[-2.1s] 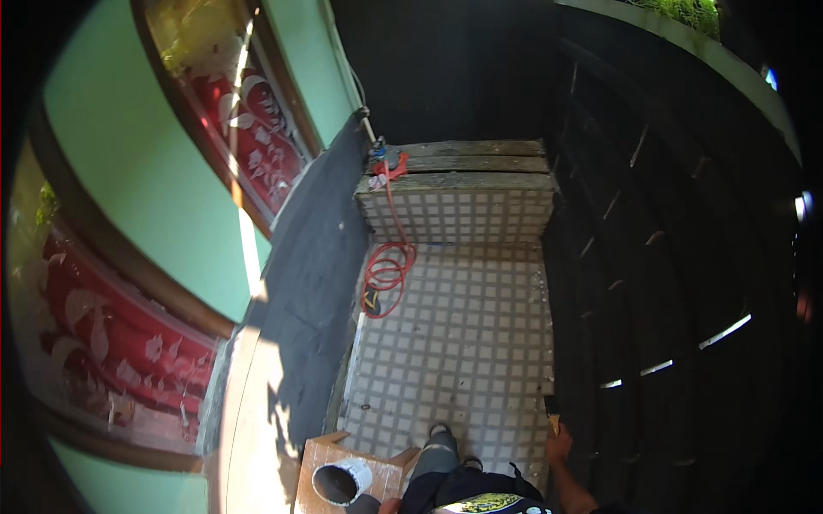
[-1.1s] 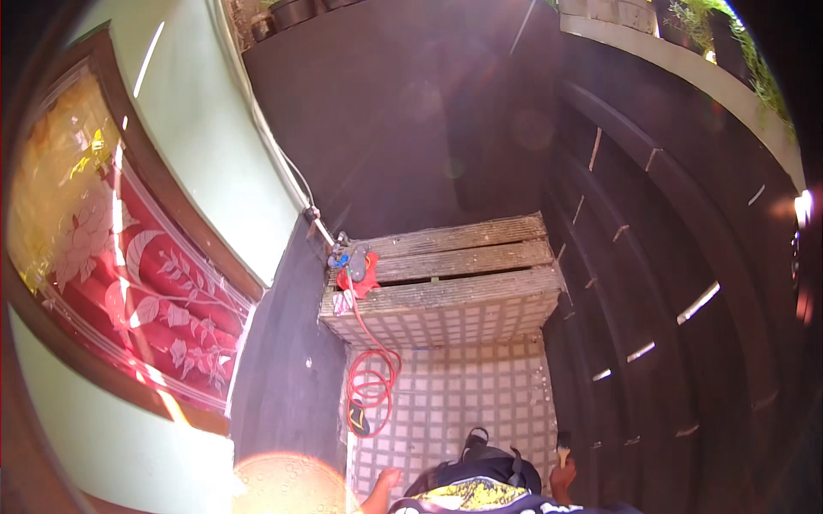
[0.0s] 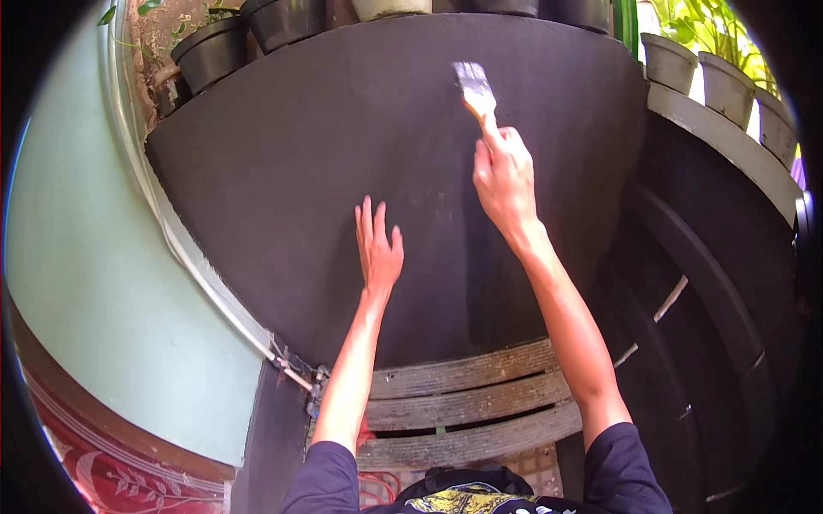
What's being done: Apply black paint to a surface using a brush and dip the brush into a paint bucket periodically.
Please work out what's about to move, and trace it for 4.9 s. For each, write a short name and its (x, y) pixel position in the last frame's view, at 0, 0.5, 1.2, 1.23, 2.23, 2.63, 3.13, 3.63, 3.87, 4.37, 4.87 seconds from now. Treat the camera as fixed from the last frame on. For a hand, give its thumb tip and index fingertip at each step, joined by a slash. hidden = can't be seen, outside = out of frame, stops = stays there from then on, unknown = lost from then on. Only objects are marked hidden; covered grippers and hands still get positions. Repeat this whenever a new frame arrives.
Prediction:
paintbrush with yellow-orange handle: (482, 111) (444, 68) (458, 89) (459, 72) (465, 216) (478, 112) (466, 167) (469, 117) (473, 211) (463, 144) (483, 90)
left hand: (393, 231)/(381, 207) (385, 178)/(372, 156) unknown
right hand: (483, 146)/(485, 112) (450, 107)/(450, 75) (468, 123)/(462, 100) (470, 103)/(464, 82) (473, 243)/(471, 208) (503, 142)/(492, 107) (481, 201)/(471, 164) (486, 153)/(473, 119) (484, 240)/(474, 207) (480, 169)/(468, 146) (497, 115)/(492, 89)

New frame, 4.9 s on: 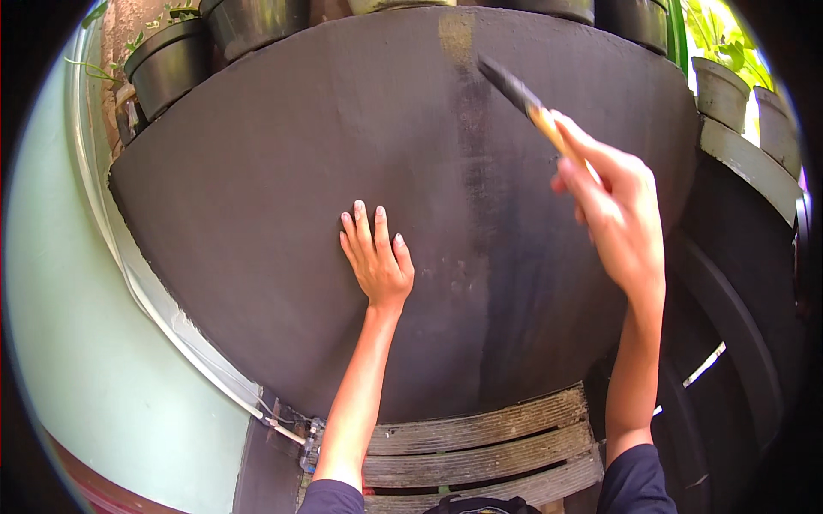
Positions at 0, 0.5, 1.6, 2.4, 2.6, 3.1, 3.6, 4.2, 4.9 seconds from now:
paintbrush with yellow-orange handle: (545, 125) (511, 287) (496, 215) (541, 180) (514, 191) (516, 213) (504, 257) (510, 185) (503, 205)
right hand: (566, 167)/(558, 124) (520, 305)/(517, 278) (510, 248)/(498, 212) (507, 259)/(528, 222) (492, 238)/(505, 211) (513, 236)/(520, 200) (506, 256)/(503, 248) (508, 208)/(505, 174) (501, 202)/(495, 191)

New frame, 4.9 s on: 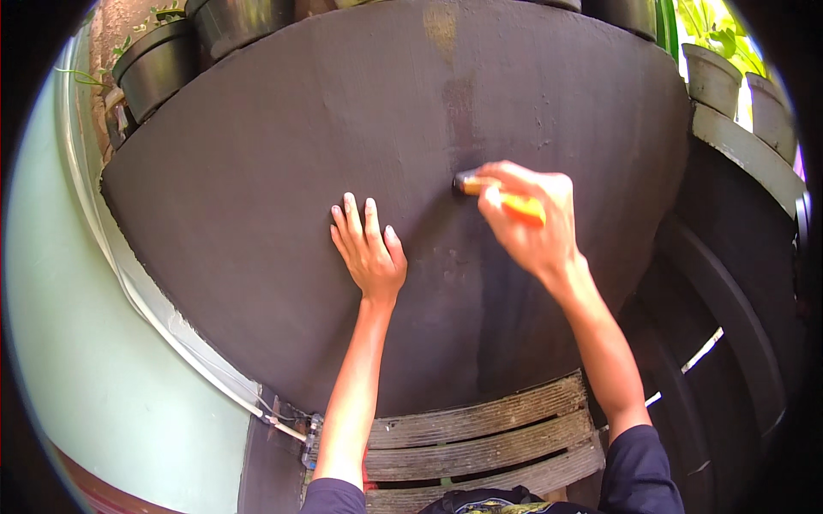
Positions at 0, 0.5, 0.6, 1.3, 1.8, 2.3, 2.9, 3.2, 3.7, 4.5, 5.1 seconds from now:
paintbrush with yellow-orange handle: (491, 191) (476, 48) (483, 97) (487, 80) (485, 52) (516, 41) (515, 63) (478, 209) (492, 191) (483, 194) (502, 177)
right hand: (490, 188)/(483, 177) (469, 56)/(472, 40) (480, 107)/(478, 88) (484, 85)/(484, 71) (477, 54)/(475, 45) (502, 53)/(494, 34) (516, 90)/(495, 56) (492, 246)/(484, 224) (505, 219)/(485, 197) (491, 233)/(501, 223) (512, 189)/(496, 179)

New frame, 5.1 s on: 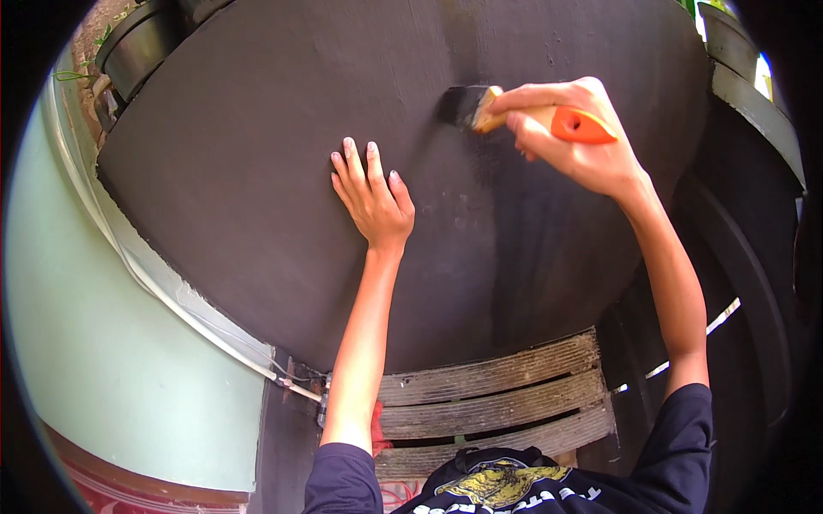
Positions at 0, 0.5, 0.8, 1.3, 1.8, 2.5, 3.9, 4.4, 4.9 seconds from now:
paintbrush with yellow-orange handle: (511, 113) (540, 110) (549, 154) (510, 232) (493, 106) (514, 167) (465, 439) outside outside
right hand: (522, 125)/(504, 115) (542, 125)/(534, 108) (548, 157)/(534, 143) (508, 249)/(505, 232) (488, 83)/(495, 94) (491, 163)/(493, 140) (466, 448)/(468, 442) outside outside

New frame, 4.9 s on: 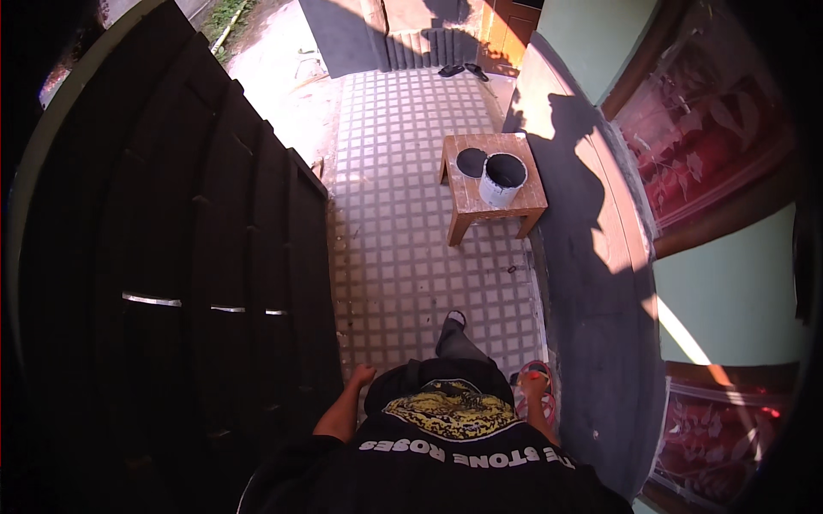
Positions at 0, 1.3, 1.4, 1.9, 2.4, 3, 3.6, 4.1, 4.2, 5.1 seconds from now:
paintbrush with yellow-orange handle: (535, 377) (467, 262) (461, 206) (467, 172) (459, 172) (464, 166) (462, 175) (464, 164) stops
left hand: (378, 371)/(373, 368) (337, 168)/(340, 172) (323, 159)/(323, 163) (415, 149)/(416, 153) (454, 164)/(456, 170) (456, 164)/(456, 170) stops
right hand: (520, 373)/(522, 376) (468, 254)/(469, 260) (460, 199)/(461, 207) (461, 172)/(469, 173) (447, 171)/(460, 170) (456, 166)/(467, 165) (462, 179)/(463, 181) (461, 165)/(465, 167) stops

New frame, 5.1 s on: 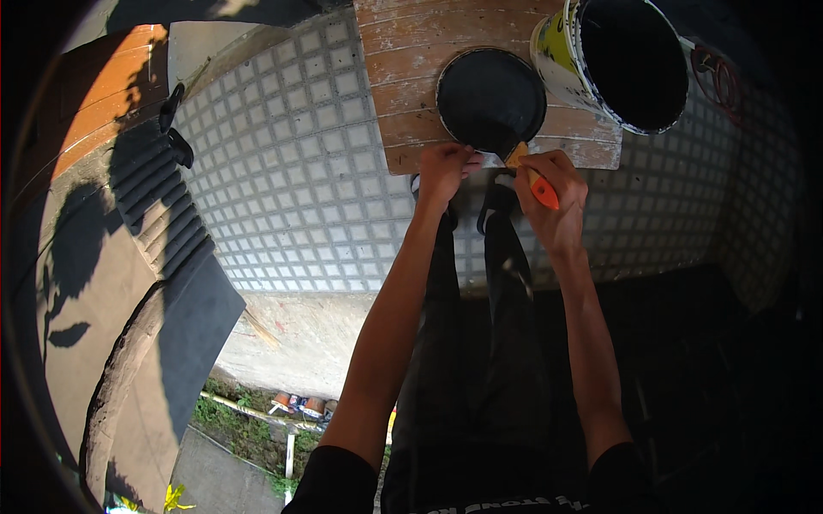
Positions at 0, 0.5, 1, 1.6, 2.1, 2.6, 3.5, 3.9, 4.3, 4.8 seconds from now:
paintbrush with yellow-orange handle: (521, 159) (538, 145) (514, 166) (535, 151) (538, 148) (541, 141) (510, 138) (525, 138) (492, 142) (587, 250)
left hand: (468, 145)/(475, 152) (470, 145)/(474, 151) (468, 145)/(474, 150) (469, 144)/(475, 151) (470, 144)/(476, 149) (471, 144)/(476, 151) (471, 149)/(477, 151) (474, 147)/(479, 153) (468, 148)/(470, 149) (389, 238)/(383, 235)
right hand: (525, 174)/(526, 159) (544, 159)/(555, 149) (519, 169)/(525, 165) (553, 143)/(548, 145) (555, 141)/(553, 141) (552, 143)/(559, 141) (520, 130)/(523, 135) (528, 140)/(534, 138) (498, 137)/(504, 141) (602, 254)/(598, 253)

